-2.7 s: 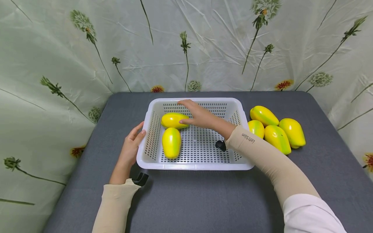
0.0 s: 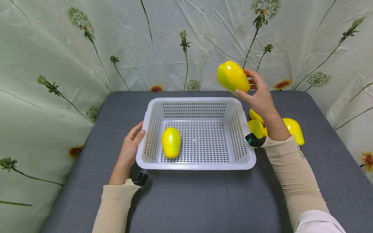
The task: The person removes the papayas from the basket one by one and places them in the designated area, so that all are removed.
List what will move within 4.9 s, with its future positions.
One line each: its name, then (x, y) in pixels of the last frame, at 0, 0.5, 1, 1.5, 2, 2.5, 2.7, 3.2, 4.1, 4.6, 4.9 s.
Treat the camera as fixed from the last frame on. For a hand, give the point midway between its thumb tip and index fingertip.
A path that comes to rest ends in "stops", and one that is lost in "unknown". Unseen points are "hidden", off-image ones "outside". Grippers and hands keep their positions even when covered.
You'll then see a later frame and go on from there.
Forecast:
yellow papaya: (233, 78) (272, 82) (274, 103) (272, 109) stops
right hand: (239, 80) (278, 81) (281, 100) (278, 108) (278, 102) (264, 83) (247, 81) (202, 98) (166, 138) (171, 141) (173, 139)

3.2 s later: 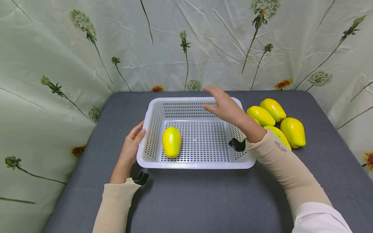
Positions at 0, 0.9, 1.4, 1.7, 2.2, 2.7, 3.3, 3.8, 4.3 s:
yellow papaya: (171, 142) (171, 143) (169, 144) (172, 141) (176, 132) (189, 122) (222, 119) (248, 133) (266, 142)
right hand: (201, 97) (166, 137) (171, 140) (174, 139) (180, 130) (195, 122) (231, 122) (258, 137) (276, 149)

